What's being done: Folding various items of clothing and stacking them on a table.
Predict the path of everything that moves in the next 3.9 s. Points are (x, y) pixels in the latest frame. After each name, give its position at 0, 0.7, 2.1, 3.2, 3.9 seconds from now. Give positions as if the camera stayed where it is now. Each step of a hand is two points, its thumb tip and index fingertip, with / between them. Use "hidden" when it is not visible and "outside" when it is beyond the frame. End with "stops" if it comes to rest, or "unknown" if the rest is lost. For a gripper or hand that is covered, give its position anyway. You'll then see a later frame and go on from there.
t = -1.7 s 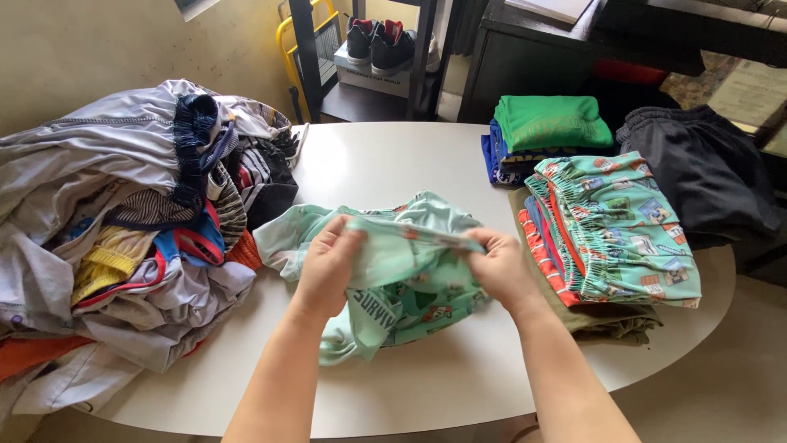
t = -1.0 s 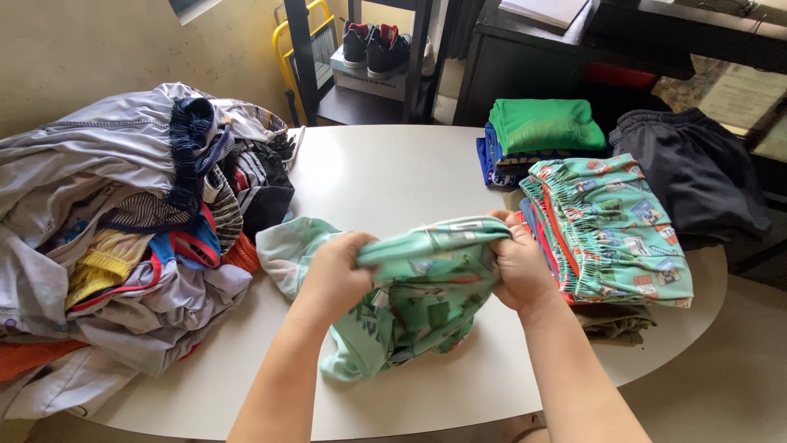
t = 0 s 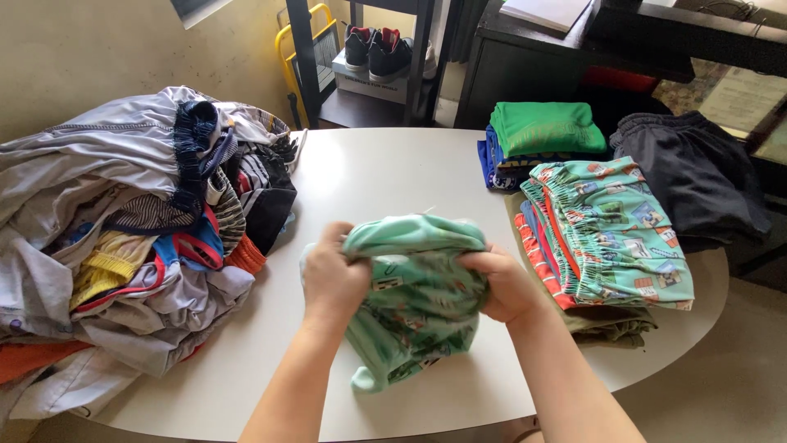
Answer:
mint green Minecraft T-shirt: (408, 295) (418, 305) (390, 320) (389, 302) (389, 305)
left hand: (376, 255)/(365, 237) (392, 260)/(404, 255) (378, 283)/(398, 250) (359, 263)/(363, 225) (366, 260)/(386, 239)
right hand: (459, 256)/(438, 240) (484, 238)/(458, 235) (417, 277)/(398, 269) (419, 283)/(409, 281) (431, 277)/(424, 235)

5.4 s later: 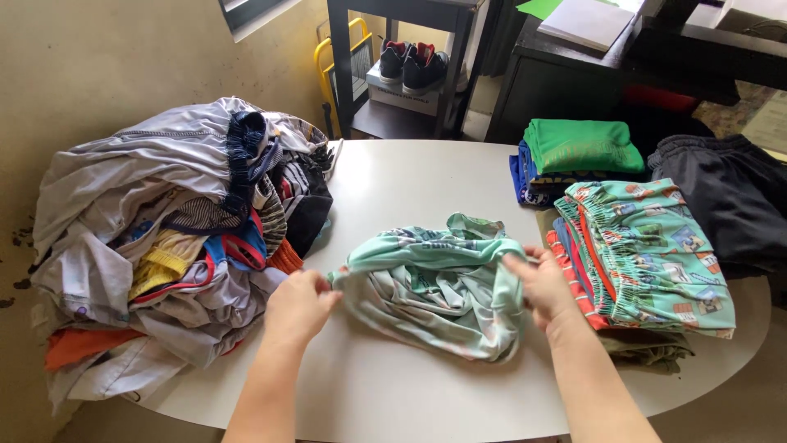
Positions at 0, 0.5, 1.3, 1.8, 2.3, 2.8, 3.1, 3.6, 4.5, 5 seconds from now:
mint green Minecraft T-shirt: (433, 285) (442, 285) (445, 308) (435, 194) (441, 178) (422, 257) (434, 253) (486, 266) (420, 334) (422, 298)
left hand: (343, 300)/(325, 302) (353, 271)/(343, 266) (273, 323)/(311, 325) (279, 278)/(281, 273) (224, 174)/(222, 185) (250, 282)/(246, 281) (369, 249)/(376, 225) (356, 275)/(361, 263) (272, 204)/(259, 195) (367, 223)/(349, 194)
right hand: (509, 256)/(518, 248) (528, 275)/(530, 266) (636, 359)/(594, 349) (604, 288)/(579, 261) (646, 184)/(648, 191) (587, 286)/(587, 286) (505, 278)/(513, 245) (599, 160)/(596, 158) (577, 205)/(581, 206) (500, 220)/(515, 207)

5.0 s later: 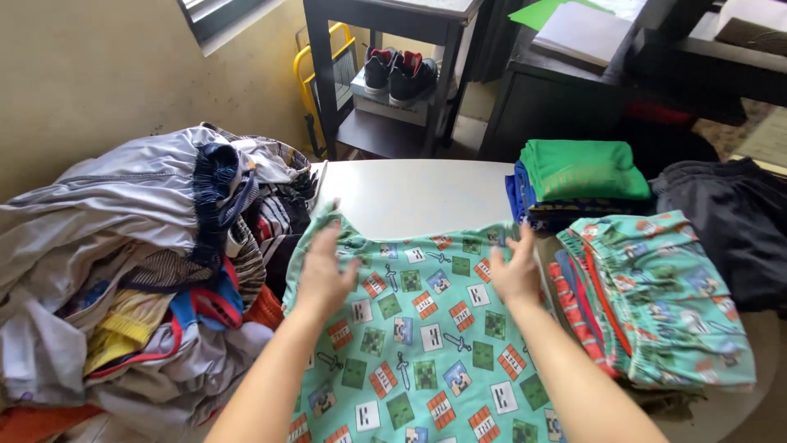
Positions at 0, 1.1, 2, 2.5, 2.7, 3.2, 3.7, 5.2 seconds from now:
mint green Minecraft T-shirt: (421, 338) (420, 312) (424, 293) (425, 311) (426, 314) (420, 324) (423, 336) (423, 314)
left hand: (358, 259)/(337, 227) (284, 275)/(289, 249) (403, 304)/(400, 292) (419, 438)/(404, 383) outside/(393, 434) (349, 438)/(341, 431) (307, 436)/(318, 422) (453, 370)/(438, 326)
right hand: (500, 248)/(516, 232) (309, 293)/(298, 263) (472, 275)/(468, 262) (487, 373)/(487, 337) (479, 434)/(469, 406) (534, 382)/(519, 370) (561, 391)/(551, 376) (566, 362)/(574, 359)

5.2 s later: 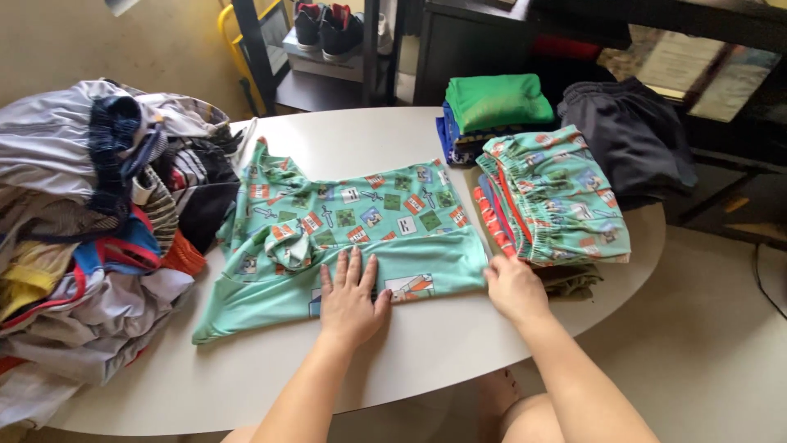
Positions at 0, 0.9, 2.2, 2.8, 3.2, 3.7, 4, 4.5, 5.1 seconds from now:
mint green Minecraft T-shirt: (357, 246) (351, 257) (352, 255) (352, 253) (348, 253) (344, 252) (342, 254) (346, 259) (363, 255)
left hand: (387, 290)/(370, 255) (386, 305)/(368, 267) (272, 276)/(259, 275) (236, 256)/(225, 259) (236, 240)/(285, 260) (254, 265)/(255, 265) (236, 273)/(221, 270) (318, 288)/(290, 252) (295, 195)/(259, 165)
right hand: (485, 272)/(493, 270) (436, 265)/(449, 238) (255, 207)/(262, 203) (317, 225)/(337, 221) (289, 257)/(283, 247) (311, 299)/(305, 292) (307, 282)/(309, 280) (424, 263)/(430, 232) (425, 187)/(419, 178)

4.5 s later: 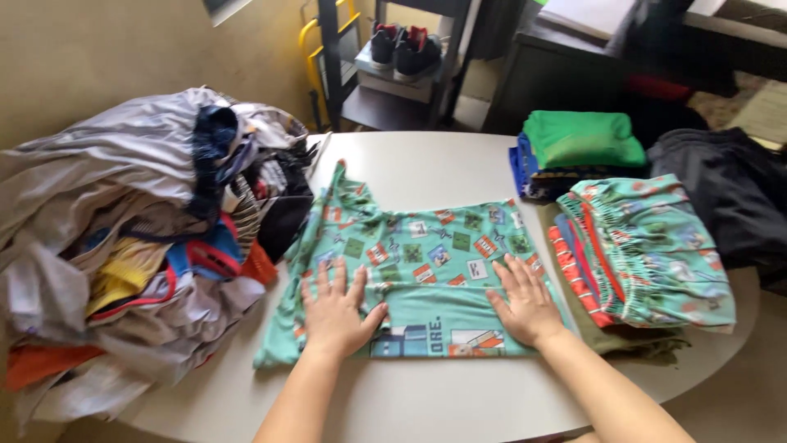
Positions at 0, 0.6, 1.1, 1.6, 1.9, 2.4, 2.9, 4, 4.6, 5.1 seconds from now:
mint green Minecraft T-shirt: (412, 281) (424, 276) (430, 275) (429, 298) (427, 309) (417, 313) (421, 311) (420, 303) (423, 311) (421, 312)
left hand: (384, 308)/(359, 266) (364, 207)/(333, 174) (353, 196)/(341, 186) (317, 311)/(335, 284) (352, 349)/(341, 306) (458, 320)/(439, 272) (316, 269)/(288, 276) (302, 272)/(294, 264) (314, 320)/(309, 313) (288, 333)/(311, 318)
right hand: (490, 295)/(498, 264) (495, 215)/(488, 204) (509, 214)/(514, 209) (552, 291)/(541, 283) (561, 325)/(543, 307) (478, 299)/(499, 266) (420, 290)/(425, 258) (408, 292)/(411, 272) (370, 330)/(367, 324) (368, 354)/(387, 333)

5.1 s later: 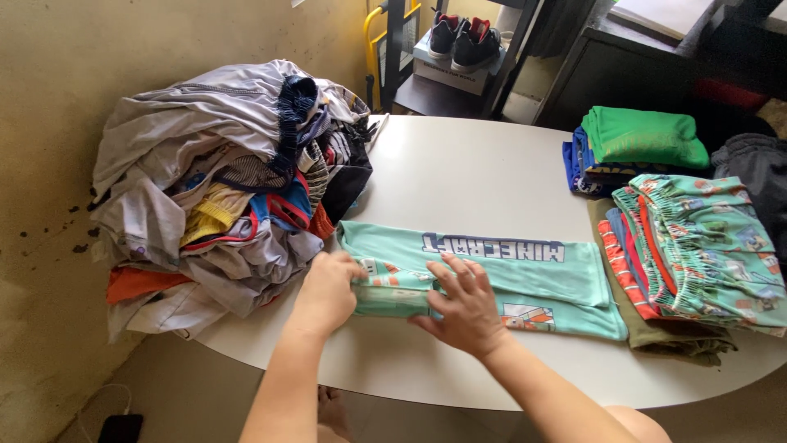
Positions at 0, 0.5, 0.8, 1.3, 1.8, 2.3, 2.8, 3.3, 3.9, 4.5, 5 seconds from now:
mint green Minecraft T-shirt: (470, 281) (477, 290) (476, 288) (473, 287) (466, 290) (450, 285) (480, 279) (419, 267) (417, 274) (421, 274) (428, 260)
left hand: (344, 285)/(365, 275) (370, 243)/(366, 251) (369, 260)/(357, 248) (396, 264)/(402, 248) (471, 276)/(456, 241) (490, 294)/(478, 252) (505, 268)/(506, 248) (380, 250)/(386, 235) (368, 252)/(364, 228) (410, 250)/(375, 226) (372, 239)/(416, 256)
right hand: (416, 313)/(436, 296) (431, 258)/(441, 244) (430, 263)/(458, 234) (430, 269)/(439, 247) (508, 266)/(519, 249) (557, 285)/(588, 280) (578, 257)/(592, 233) (467, 259)/(467, 247) (436, 283)/(448, 247) (457, 267)/(497, 247) (466, 290)/(456, 281)

